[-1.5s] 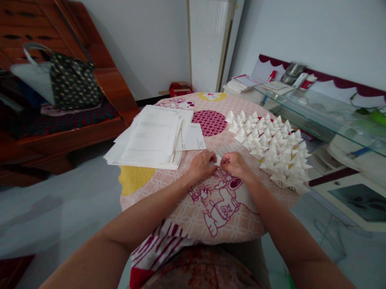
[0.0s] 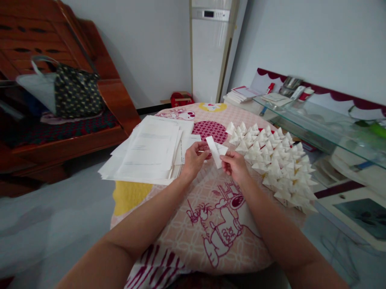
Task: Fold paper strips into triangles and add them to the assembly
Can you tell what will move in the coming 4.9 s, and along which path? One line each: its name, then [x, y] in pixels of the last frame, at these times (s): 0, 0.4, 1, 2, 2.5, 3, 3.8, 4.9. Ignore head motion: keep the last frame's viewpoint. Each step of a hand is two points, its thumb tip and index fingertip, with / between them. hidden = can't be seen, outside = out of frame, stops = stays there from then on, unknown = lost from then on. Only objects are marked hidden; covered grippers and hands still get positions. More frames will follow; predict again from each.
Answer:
folded white paper piece: [217, 152] [216, 152] [216, 156] [214, 162] [215, 162] [215, 161] [218, 169] [217, 168]
left hand: [211, 151]/[208, 146] [210, 154]/[210, 151] [213, 152]/[210, 155] [215, 153]/[213, 160] [215, 156]/[212, 158] [214, 157]/[209, 155] [220, 162]/[218, 164] [219, 161]/[215, 167]
right hand: [219, 157]/[224, 160] [218, 158]/[222, 162] [217, 164]/[221, 166] [217, 160]/[221, 167] [219, 157]/[219, 166] [219, 156]/[222, 167] [223, 157]/[218, 154] [224, 161]/[223, 163]

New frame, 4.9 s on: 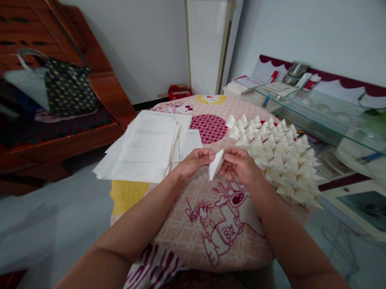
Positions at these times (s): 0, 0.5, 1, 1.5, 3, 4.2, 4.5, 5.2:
folded white paper piece: [216, 165] [216, 165] [217, 168] [217, 167] [221, 151] [217, 166] stops
left hand: [217, 157]/[214, 164] [222, 161]/[216, 155] [220, 160]/[213, 162] [219, 157]/[214, 154] [218, 162]/[219, 153] [214, 163]/[217, 156] [214, 161]/[214, 160] [216, 160]/[215, 160]
right hand: [223, 157]/[222, 159] [221, 155]/[222, 160] [219, 156]/[222, 163] [219, 157]/[220, 160] [237, 144]/[235, 148] [218, 158]/[220, 160] [217, 157]/[219, 160] [219, 159]/[222, 163]

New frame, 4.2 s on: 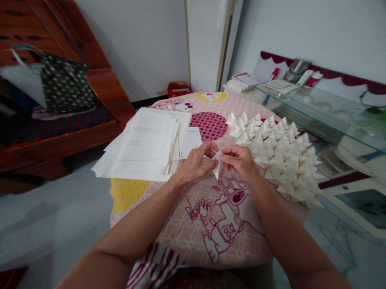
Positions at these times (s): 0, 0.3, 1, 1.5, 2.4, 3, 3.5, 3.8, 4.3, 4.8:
folded white paper piece: [218, 165] [217, 165] [219, 167] [219, 165] [215, 170] [215, 172] [216, 175] stops
left hand: [215, 162]/[217, 154] [215, 159]/[214, 158] [216, 158]/[216, 159] [217, 160]/[215, 153] [209, 176]/[216, 170] [209, 174]/[213, 172] [207, 174]/[211, 170] [207, 175]/[209, 169] [209, 175]/[209, 173] [209, 171]/[205, 172]
right hand: [219, 157]/[221, 158] [218, 155]/[219, 158] [220, 157]/[222, 162] [221, 159]/[222, 160] [220, 177]/[221, 176] [219, 171]/[219, 171] [220, 171]/[222, 171] [220, 173]/[222, 171] [222, 174]/[223, 172] [221, 170]/[222, 171]

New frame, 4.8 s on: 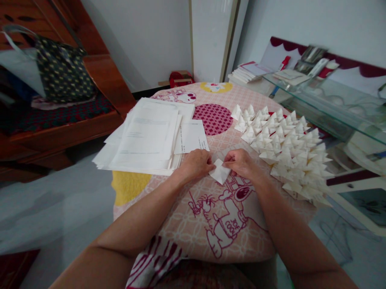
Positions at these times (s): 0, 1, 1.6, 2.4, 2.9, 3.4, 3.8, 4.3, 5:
left hand: [212, 166]/[208, 167] [215, 167]/[222, 168] [211, 170]/[223, 169] [210, 166]/[219, 167] [207, 166]/[210, 167] [211, 170]/[216, 167] [211, 171]/[217, 168] [215, 169]/[219, 165] [215, 166]/[219, 160]
right hand: [224, 165]/[225, 166] [230, 164]/[231, 164] [231, 170]/[231, 169] [221, 169]/[222, 167] [220, 168]/[221, 168] [221, 169]/[221, 168] [221, 179]/[224, 175] [220, 184]/[224, 179] [225, 167]/[227, 166]

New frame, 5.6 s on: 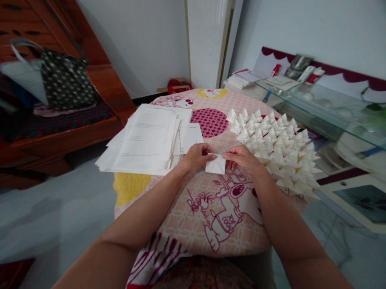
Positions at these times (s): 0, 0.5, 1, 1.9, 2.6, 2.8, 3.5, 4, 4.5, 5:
folded white paper piece: [216, 164] [218, 166] [219, 155] [216, 150] [220, 165] stops
left hand: [216, 157]/[211, 157] [220, 161]/[212, 166] [217, 154]/[211, 161] [216, 152]/[212, 163] [214, 166]/[221, 168] [212, 171]/[219, 171] [216, 166]/[219, 170] [214, 164]/[214, 167] [215, 163]/[213, 164] [217, 163]/[213, 166]
right hand: [219, 157]/[223, 161] [222, 156]/[224, 160] [221, 149]/[226, 157] [223, 154]/[228, 160] [227, 164]/[231, 166] [227, 166]/[223, 168] [224, 171]/[223, 171] [226, 167]/[229, 172] [225, 166]/[229, 169] [225, 163]/[228, 167]

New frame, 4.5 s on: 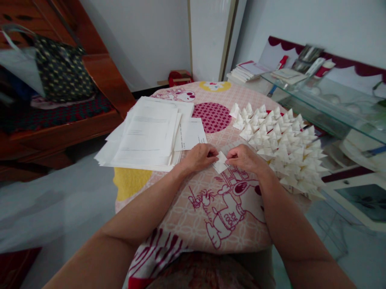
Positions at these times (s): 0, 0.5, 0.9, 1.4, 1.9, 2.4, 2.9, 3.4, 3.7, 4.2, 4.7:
left hand: [217, 159]/[215, 161] [219, 159]/[215, 162] [218, 157]/[214, 160] [215, 156]/[211, 159] [212, 157]/[210, 159] [212, 157]/[210, 158] [218, 157]/[222, 162] stops

